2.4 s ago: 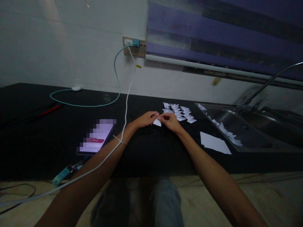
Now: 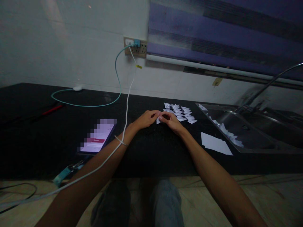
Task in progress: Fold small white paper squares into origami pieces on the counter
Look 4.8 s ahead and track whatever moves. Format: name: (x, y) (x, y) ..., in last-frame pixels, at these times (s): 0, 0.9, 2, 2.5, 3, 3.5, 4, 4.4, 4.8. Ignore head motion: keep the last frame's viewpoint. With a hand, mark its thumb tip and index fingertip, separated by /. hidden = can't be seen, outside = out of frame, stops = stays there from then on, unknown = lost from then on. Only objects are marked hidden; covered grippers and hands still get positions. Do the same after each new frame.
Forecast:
small folded white paper: (159, 120) (159, 120) (159, 119) (159, 120) (160, 122) (161, 114) stops
right hand: (158, 118)/(159, 117) (159, 118)/(161, 116) (159, 118)/(160, 116) (159, 118)/(162, 116) (160, 116)/(164, 111) (163, 113)/(165, 112) (162, 114)/(161, 113) stops

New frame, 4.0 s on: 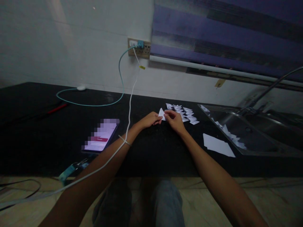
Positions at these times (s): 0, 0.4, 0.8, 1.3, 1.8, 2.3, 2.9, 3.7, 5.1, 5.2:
left hand: (164, 118)/(160, 125) (163, 114)/(160, 122) (164, 117)/(160, 123) (162, 114)/(158, 121) (164, 115)/(160, 120) (165, 116)/(160, 121) (162, 113)/(161, 118) (163, 113)/(160, 119) (161, 109)/(162, 112) (161, 109)/(161, 113)
right hand: (164, 115)/(163, 114) (164, 114)/(162, 113) (164, 115)/(164, 114) (163, 116)/(160, 111) (164, 116)/(161, 114) (163, 116)/(162, 114) (163, 118)/(158, 111) (164, 111)/(165, 115) (166, 110)/(166, 112) (166, 111)/(166, 112)

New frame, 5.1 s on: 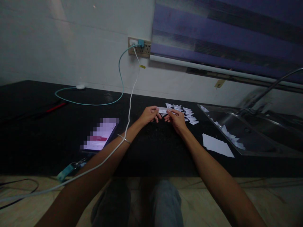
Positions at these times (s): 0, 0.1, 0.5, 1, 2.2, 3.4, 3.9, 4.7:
left hand: (161, 109)/(161, 112) (160, 109)/(161, 112) (162, 110)/(162, 112) (161, 109)/(162, 111) (160, 109)/(160, 107) (162, 106)/(162, 118) (162, 107)/(161, 111) (159, 106)/(158, 110)
right hand: (166, 110)/(166, 111) (166, 111)/(165, 112) (166, 110)/(165, 111) (167, 110)/(165, 112) (167, 111)/(169, 109) (165, 112)/(167, 112) (166, 111)/(166, 111) (161, 116)/(162, 114)

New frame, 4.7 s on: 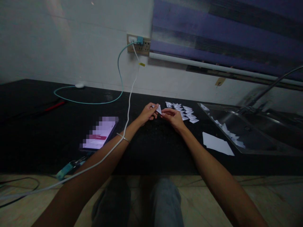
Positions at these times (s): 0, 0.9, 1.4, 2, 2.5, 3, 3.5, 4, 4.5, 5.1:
small folded white paper: (159, 110) (162, 108) (161, 109) (158, 106) (161, 108) (161, 108) (159, 108) (160, 116) (162, 117) (162, 119)
left hand: (159, 105)/(157, 108) (164, 112)/(162, 114) (163, 114)/(160, 115) (160, 109)/(159, 112) (163, 111)/(161, 114) (163, 108)/(162, 112) (160, 107)/(159, 110) (163, 111)/(163, 117) (163, 114)/(163, 118) (164, 115)/(163, 121)
right hand: (161, 114)/(162, 112) (164, 114)/(168, 111) (164, 112)/(168, 112) (163, 112)/(162, 112) (162, 112)/(162, 114) (162, 113)/(161, 114) (161, 113)/(159, 114) (163, 112)/(164, 114) (163, 112)/(164, 116) (163, 115)/(164, 117)

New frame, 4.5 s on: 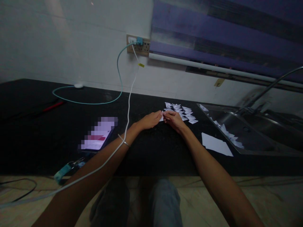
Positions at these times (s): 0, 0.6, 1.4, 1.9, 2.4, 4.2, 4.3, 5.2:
left hand: (163, 115)/(163, 119) (163, 116)/(163, 122) (162, 113)/(159, 118) (162, 113)/(162, 120) (162, 118)/(164, 120) (163, 120)/(164, 120) (163, 121)/(165, 119) (160, 114)/(159, 111)

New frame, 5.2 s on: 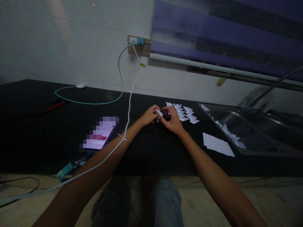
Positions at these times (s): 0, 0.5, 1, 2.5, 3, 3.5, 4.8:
left hand: (161, 114)/(160, 111) (162, 116)/(161, 113) (162, 107)/(163, 114) (161, 107)/(161, 116) (161, 111)/(158, 119) (163, 113)/(159, 120) (162, 112)/(158, 122)
right hand: (161, 117)/(161, 110) (162, 116)/(162, 113) (164, 112)/(163, 112) (162, 117)/(163, 116) (161, 120)/(162, 118) (159, 116)/(160, 118) (159, 119)/(160, 114)

